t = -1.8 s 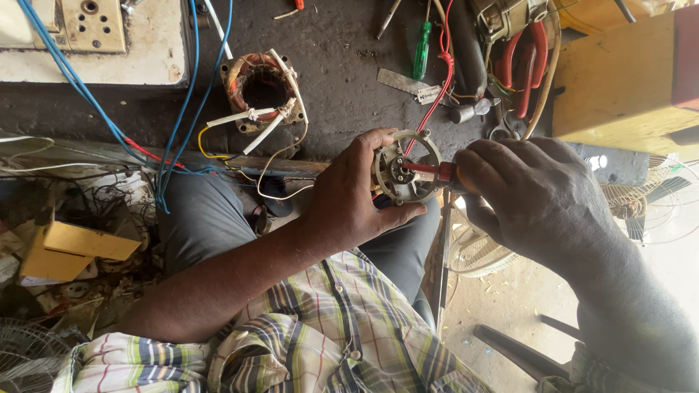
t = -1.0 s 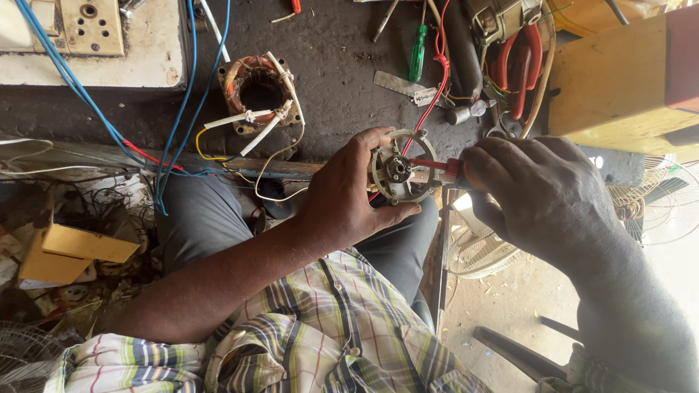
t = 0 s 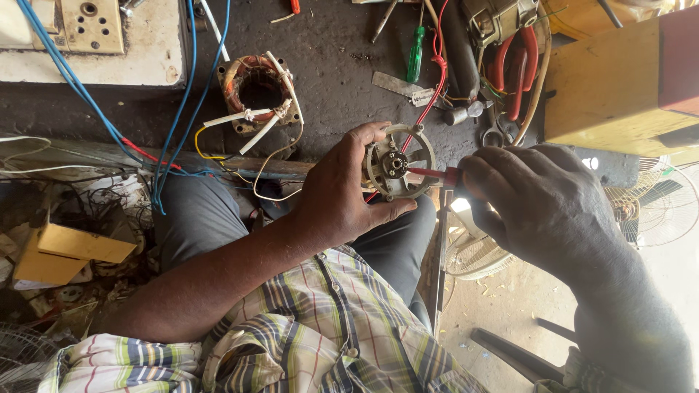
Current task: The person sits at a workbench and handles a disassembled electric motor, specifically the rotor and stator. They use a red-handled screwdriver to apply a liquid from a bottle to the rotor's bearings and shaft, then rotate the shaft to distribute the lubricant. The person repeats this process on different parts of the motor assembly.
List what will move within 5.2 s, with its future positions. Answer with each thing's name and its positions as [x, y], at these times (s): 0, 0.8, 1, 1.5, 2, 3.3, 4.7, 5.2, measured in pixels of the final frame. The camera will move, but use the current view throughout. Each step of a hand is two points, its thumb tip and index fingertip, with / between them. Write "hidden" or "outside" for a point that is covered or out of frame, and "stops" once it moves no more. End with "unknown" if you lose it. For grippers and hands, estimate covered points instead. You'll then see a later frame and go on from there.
round metal motor end cover: [400, 163] [394, 156] [394, 154] [401, 143] [401, 150] stops
oil bottle with red nozzle: [459, 179] [499, 139] [481, 123] [493, 125] [495, 126] [493, 121] stops
left hand: [412, 208]/[382, 125] [400, 198]/[374, 124] [399, 197]/[372, 120] [407, 195]/[378, 115] [409, 201]/[383, 123] stops
right hand: [471, 193]/[464, 170] [479, 149]/[528, 118] [462, 131]/[512, 114] [471, 137]/[522, 121] [475, 136]/[524, 120] [474, 134]/[523, 116] [468, 134]/[517, 115] [466, 134]/[516, 115]

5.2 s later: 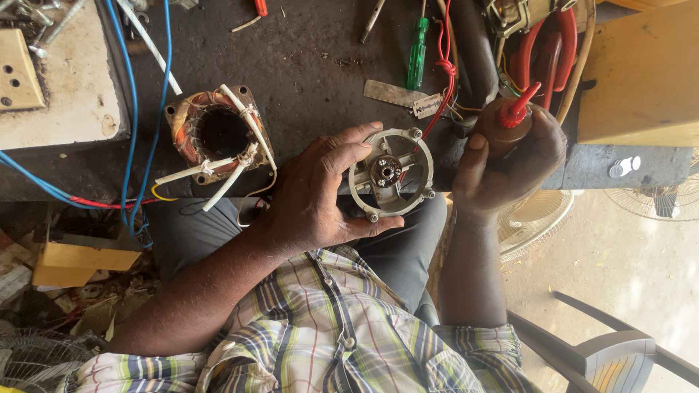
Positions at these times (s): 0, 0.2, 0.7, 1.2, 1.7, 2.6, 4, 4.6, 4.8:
oil bottle with red nozzle: [506, 122] [505, 124] [498, 133] [504, 128] [503, 129] [502, 127] [438, 219] [463, 228] [460, 229]
right hand: [477, 139]/[541, 115] [479, 138]/[542, 115] [467, 145]/[529, 123] [477, 139]/[538, 114] [477, 139]/[539, 113] [475, 138]/[536, 113] [421, 226]/[465, 193] [446, 235]/[492, 210] [443, 237]/[488, 212]

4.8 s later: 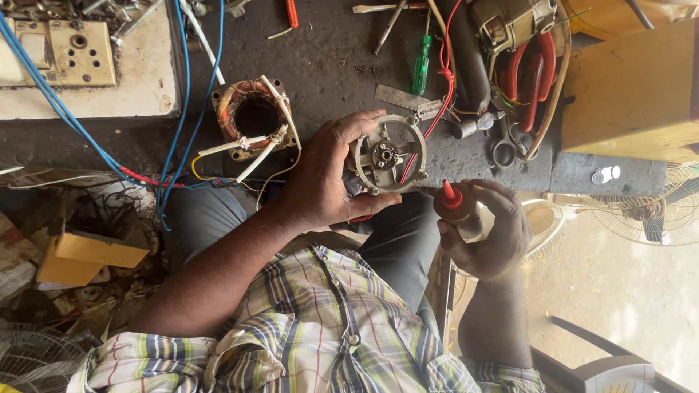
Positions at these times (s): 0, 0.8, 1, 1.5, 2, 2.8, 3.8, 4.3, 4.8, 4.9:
round metal motor end cover: [390, 154] [384, 151] [384, 151] [383, 155] [373, 148] [380, 157] [386, 159] [382, 159] stops
oil bottle with red nozzle: [455, 204] [482, 147] [483, 149] hidden hidden [475, 149] stops
small red-handled screwdriver: [292, 12] [292, 12] [292, 12] [292, 12] [269, 5] [460, 165] [414, 182] [409, 171] [396, 162] [406, 161]
left hand: [396, 204]/[372, 125] [393, 198]/[363, 116] [393, 200]/[363, 119] [393, 203]/[363, 122] [385, 198]/[351, 114] [387, 203]/[363, 123] [391, 205]/[370, 128] [387, 205]/[366, 128] stops
right hand: [440, 217]/[479, 190] [469, 166]/[515, 139] [462, 174]/[518, 139] [398, 80]/[392, 76] [297, 24]/[280, 17] [436, 154]/[464, 146] [408, 181]/[434, 175] [403, 172]/[428, 166] [390, 167]/[404, 155] [395, 163]/[413, 158]

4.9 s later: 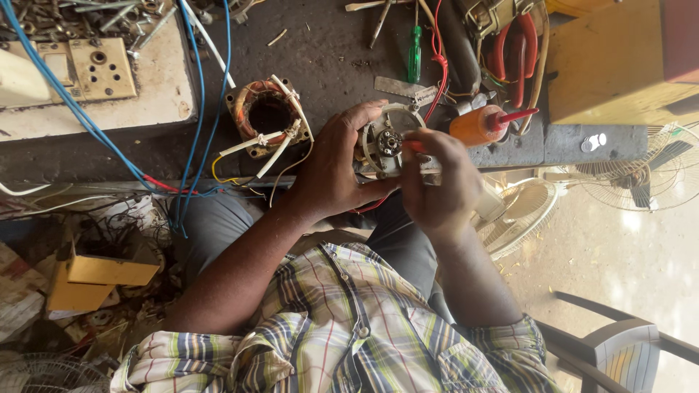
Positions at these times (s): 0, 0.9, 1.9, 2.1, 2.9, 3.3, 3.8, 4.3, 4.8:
oil bottle with red nozzle: [479, 127] [479, 127] [474, 117] [471, 119] [428, 157] [432, 151] [424, 148] [424, 151] [421, 153]
small red-handled screwdriver: [415, 145] [419, 111] [306, 15] stops
left hand: [401, 183]/[374, 112] [398, 185]/[366, 112] [399, 171]/[367, 110] [401, 172]/[370, 107] [398, 176]/[391, 116] [388, 171]/[404, 119] [384, 173]/[413, 125] [381, 176]/[416, 131] [380, 172]/[420, 129]
right hand: [408, 145]/[426, 135] [413, 114]/[426, 87] [454, 128]/[496, 110] [451, 131]/[488, 110] [432, 177]/[437, 147] [440, 175]/[442, 145] [435, 173]/[438, 140] [438, 169]/[441, 138] [427, 180]/[435, 146]

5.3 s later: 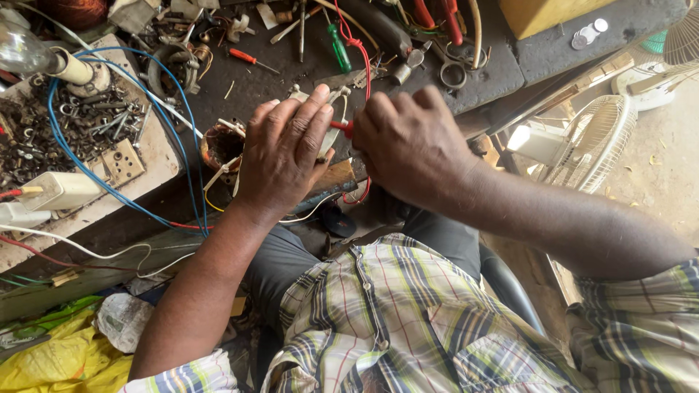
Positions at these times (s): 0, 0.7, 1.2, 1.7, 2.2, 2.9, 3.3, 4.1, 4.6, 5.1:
round metal motor end cover: [328, 122] [318, 124] [320, 127] [319, 129] [324, 132] [329, 135] [329, 139] [334, 123] [331, 110] [326, 108]
oil bottle with red nozzle: [353, 130] [355, 134] [353, 136] [350, 137] [349, 138] [353, 139] [349, 140] [558, 22] [555, 10] [550, 26]
left hand: [333, 154]/[328, 106] [341, 161]/[291, 90] [337, 163]/[296, 96] [339, 166]/[297, 99] [338, 168]/[312, 107] [331, 158]/[331, 111] [335, 172]/[329, 113] [353, 158]/[307, 101] [349, 146]/[296, 95] [349, 146]/[293, 93]
right hand: [358, 154]/[367, 128] [365, 158]/[358, 133] [357, 151]/[360, 126] [353, 152]/[358, 129] [354, 152]/[358, 128] [357, 155]/[365, 129] [359, 158]/[359, 132] [543, 32]/[589, 6] [529, 26]/[580, 2] [523, 21]/outside

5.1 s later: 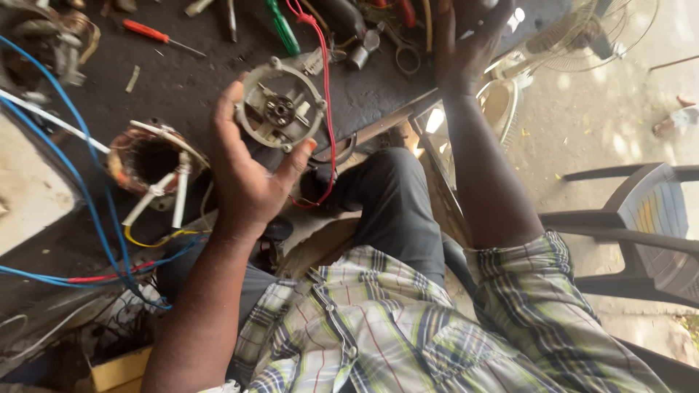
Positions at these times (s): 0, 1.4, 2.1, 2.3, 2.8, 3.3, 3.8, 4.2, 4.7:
round metal motor end cover: [280, 107] [387, 150] [459, 157] [492, 166] [477, 173] [457, 167] [450, 178] stops
oil bottle with red nozzle: [472, 11] [447, 25] [501, 177] [523, 193] [511, 201] [519, 201] [503, 208] [494, 208] [493, 208]
left hand: [310, 146]/[238, 92] [398, 189]/[367, 117] [453, 197]/[454, 125] [482, 208]/[489, 132] [473, 215]/[473, 141] [455, 212]/[448, 138] [451, 222]/[444, 155] stops
right hand: [448, 5]/outside [441, 9]/outside [480, 192]/[507, 142] [511, 211]/[533, 170] [496, 217]/[521, 176] [514, 228]/[521, 180] [495, 232]/[504, 192] [492, 232]/[496, 194] [491, 229]/[498, 196]

